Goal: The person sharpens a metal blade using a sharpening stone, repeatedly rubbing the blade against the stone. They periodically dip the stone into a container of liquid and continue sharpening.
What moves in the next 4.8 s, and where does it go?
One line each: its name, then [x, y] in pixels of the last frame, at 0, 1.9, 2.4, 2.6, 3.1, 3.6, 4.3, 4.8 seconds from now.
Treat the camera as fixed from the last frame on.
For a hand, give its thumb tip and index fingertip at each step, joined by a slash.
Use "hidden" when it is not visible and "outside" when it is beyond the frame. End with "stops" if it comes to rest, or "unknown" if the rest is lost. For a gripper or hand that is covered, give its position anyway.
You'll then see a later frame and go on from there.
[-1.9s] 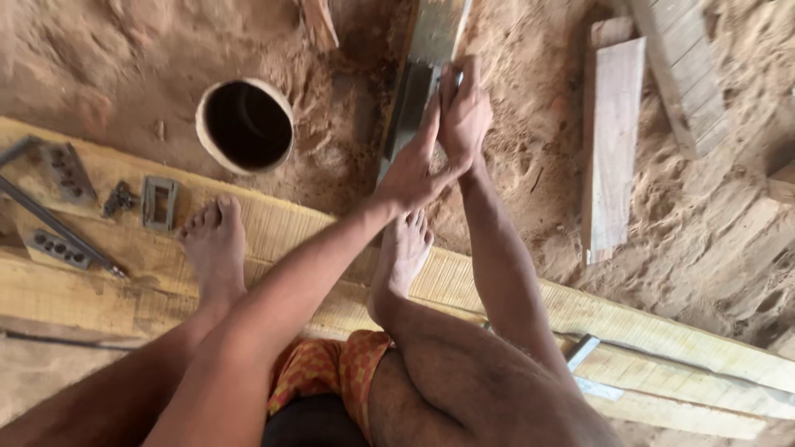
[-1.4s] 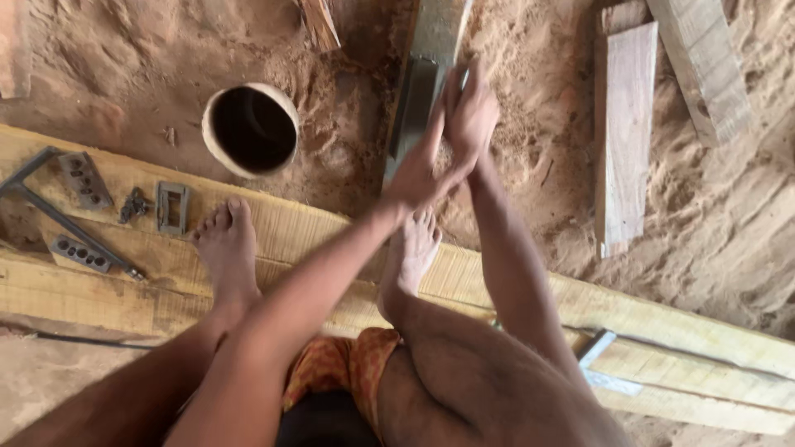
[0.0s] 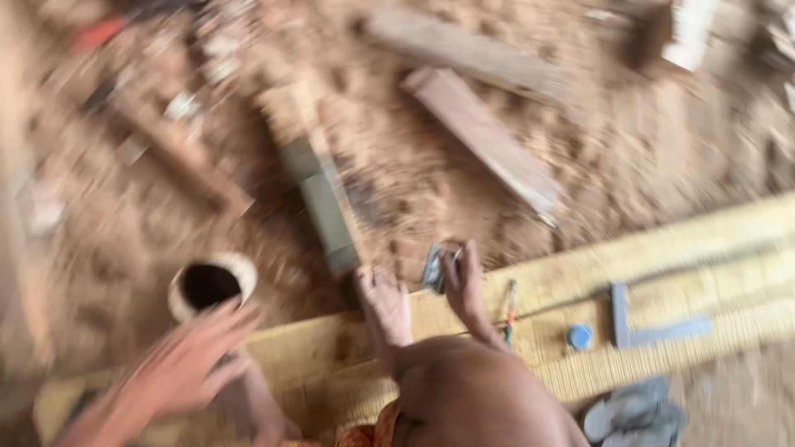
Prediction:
metal blade in sharpening holder: [436, 268] [479, 209] [442, 220] [450, 240] [456, 221] [475, 234] [484, 244] [436, 149]
right hand: [443, 252]/[448, 242] [467, 218]/[475, 186] [432, 247]/[435, 209] [427, 273]/[435, 232] [439, 236]/[446, 201] [463, 243]/[476, 206] [477, 257]/[492, 221] [431, 158]/[440, 120]

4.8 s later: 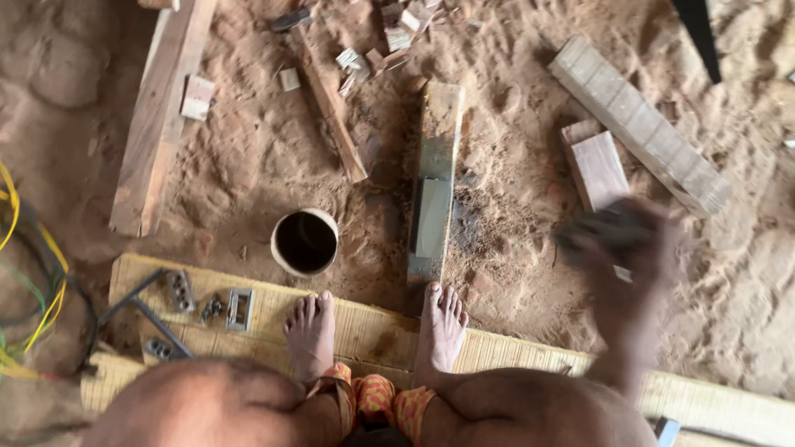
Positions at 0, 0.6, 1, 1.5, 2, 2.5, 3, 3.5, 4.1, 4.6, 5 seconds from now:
metal blade in sharpening holder: [601, 236] [420, 225] [419, 238] [456, 240] [448, 254] [464, 247] [472, 236] [465, 229] [446, 227] [344, 165] [327, 197]
cream cylindrical container: [304, 242] [304, 242] [304, 242] [304, 242] [321, 239] [325, 238] [300, 238] [292, 227] [330, 226] [128, 280] [117, 278]
left hand: [324, 329]/[313, 304] [290, 410]/[289, 368] [292, 330]/[287, 301] [344, 277]/[286, 211] [343, 280]/[294, 205] [367, 249]/[290, 242] [336, 263]/[255, 240] [325, 244]/[257, 220] [321, 271]/[309, 189] [178, 331]/[41, 270] [172, 328]/[30, 270]
right hand: [590, 241]/[622, 212] [420, 236]/[427, 201] [428, 235]/[432, 208] [453, 264]/[466, 216] [442, 282]/[458, 229] [457, 273]/[476, 224] [450, 260]/[489, 212] [445, 257]/[483, 206] [433, 255]/[463, 206] [336, 189]/[360, 143] [323, 229]/[335, 171]

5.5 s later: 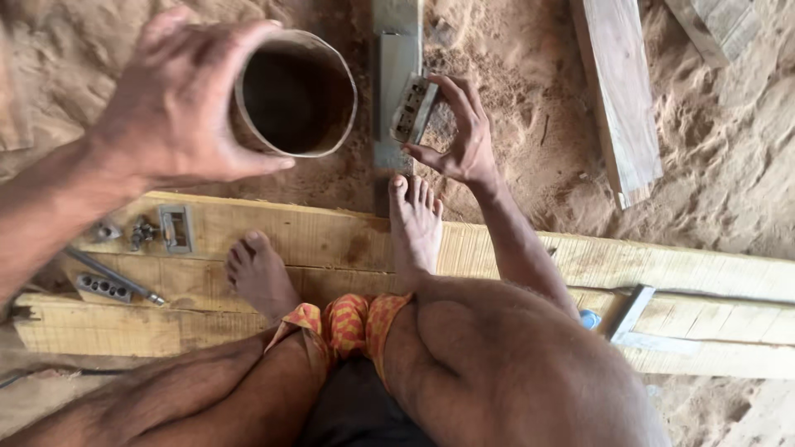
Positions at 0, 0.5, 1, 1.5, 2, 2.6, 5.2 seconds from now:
metal blade in sharpening holder: [414, 110] [410, 112] [402, 108] [398, 109] [397, 110] [399, 108] [486, 52]
cream cylindrical container: [293, 96] [357, 96] [361, 96] [364, 90] [365, 87] [367, 84] [184, 97]
left hand: [284, 164]/[264, 22] [332, 146]/[359, 34] [325, 138]/[370, 36] [323, 127]/[372, 31] [323, 126]/[375, 25] [329, 124]/[378, 25] [238, 127]/[117, 63]
right hand: [404, 146]/[436, 75] [400, 147]/[432, 78] [394, 146]/[423, 75] [391, 149]/[418, 76] [391, 149]/[416, 75] [391, 147]/[417, 75] [503, 100]/[532, 7]

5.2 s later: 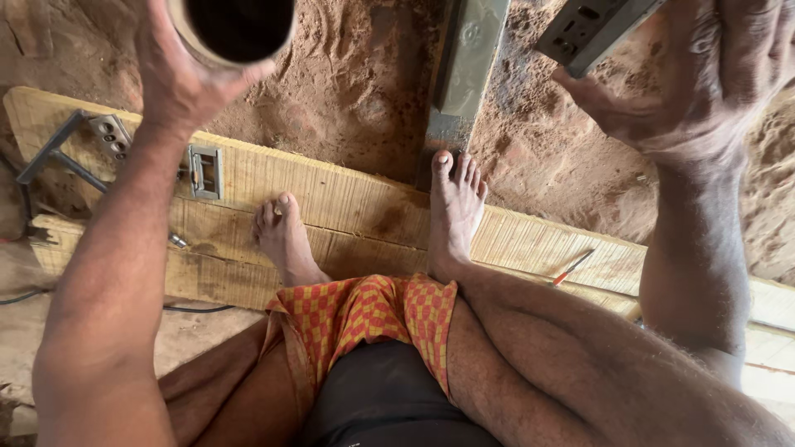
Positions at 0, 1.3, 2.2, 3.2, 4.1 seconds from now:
metal blade in sharpening holder: [596, 25] [529, 29] [531, 98] [509, 104] [527, 105]
right hand: [597, 86]/outside [513, 61]/outside [592, 92]/[504, 82] [550, 106]/[485, 91] [565, 106]/[501, 77]

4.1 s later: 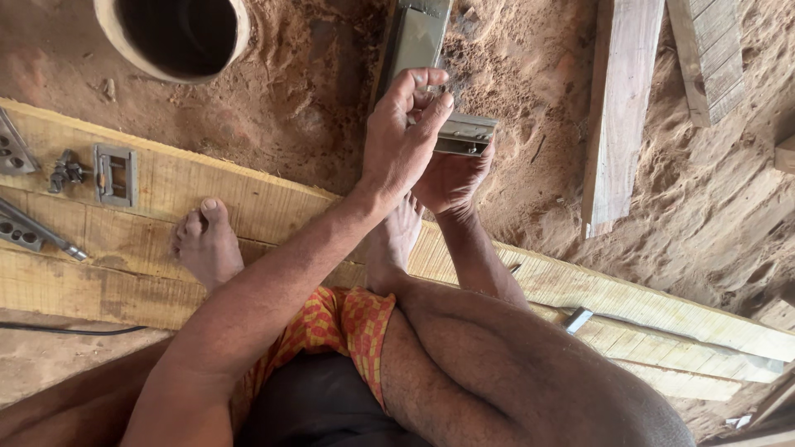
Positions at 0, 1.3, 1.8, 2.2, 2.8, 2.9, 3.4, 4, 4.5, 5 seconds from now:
metal blade in sharpening holder: [457, 133] [438, 128] [427, 135] [413, 128] [409, 128] [409, 126] [421, 129] [414, 85] [418, 81] [425, 78]
left hand: [448, 97]/[442, 78] [423, 109]/[436, 98] [407, 137]/[430, 101] [398, 108]/[428, 96] [398, 109]/[426, 96] [399, 108]/[423, 96] [413, 105]/[446, 93] [407, 149]/[420, 98] [433, 170]/[422, 93] [447, 172]/[427, 90]
right hand: [490, 136]/[436, 105] [484, 134]/[434, 108] [452, 154]/[414, 118] [431, 147]/[397, 108] [425, 141]/[396, 105] [426, 143]/[397, 104] [424, 139]/[411, 104] [418, 110]/[432, 55] [414, 123]/[427, 56] [434, 98]/[435, 55]

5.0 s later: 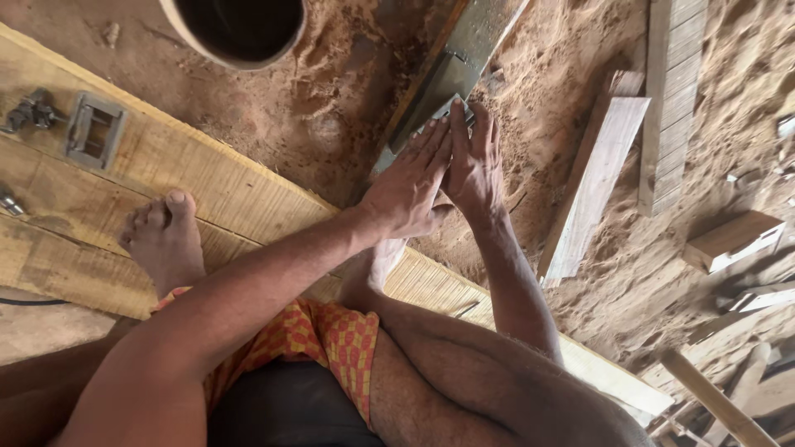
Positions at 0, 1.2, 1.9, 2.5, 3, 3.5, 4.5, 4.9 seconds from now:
metal blade in sharpening holder: [447, 118] [479, 107] [424, 162] [429, 154] [431, 157] [419, 158] [431, 158] [429, 173]
left hand: [447, 209]/[448, 130] [482, 204]/[482, 111] [442, 239]/[442, 150] [423, 238]/[437, 156] [435, 240]/[443, 153] [424, 231]/[433, 162] [427, 239]/[438, 157] [427, 241]/[447, 157]
right hand: [448, 137]/[462, 100] [456, 130]/[485, 83] [423, 172]/[435, 129] [407, 178]/[433, 133] [430, 159]/[439, 128] [399, 180]/[426, 131] [407, 150]/[426, 124] [395, 182]/[428, 145]

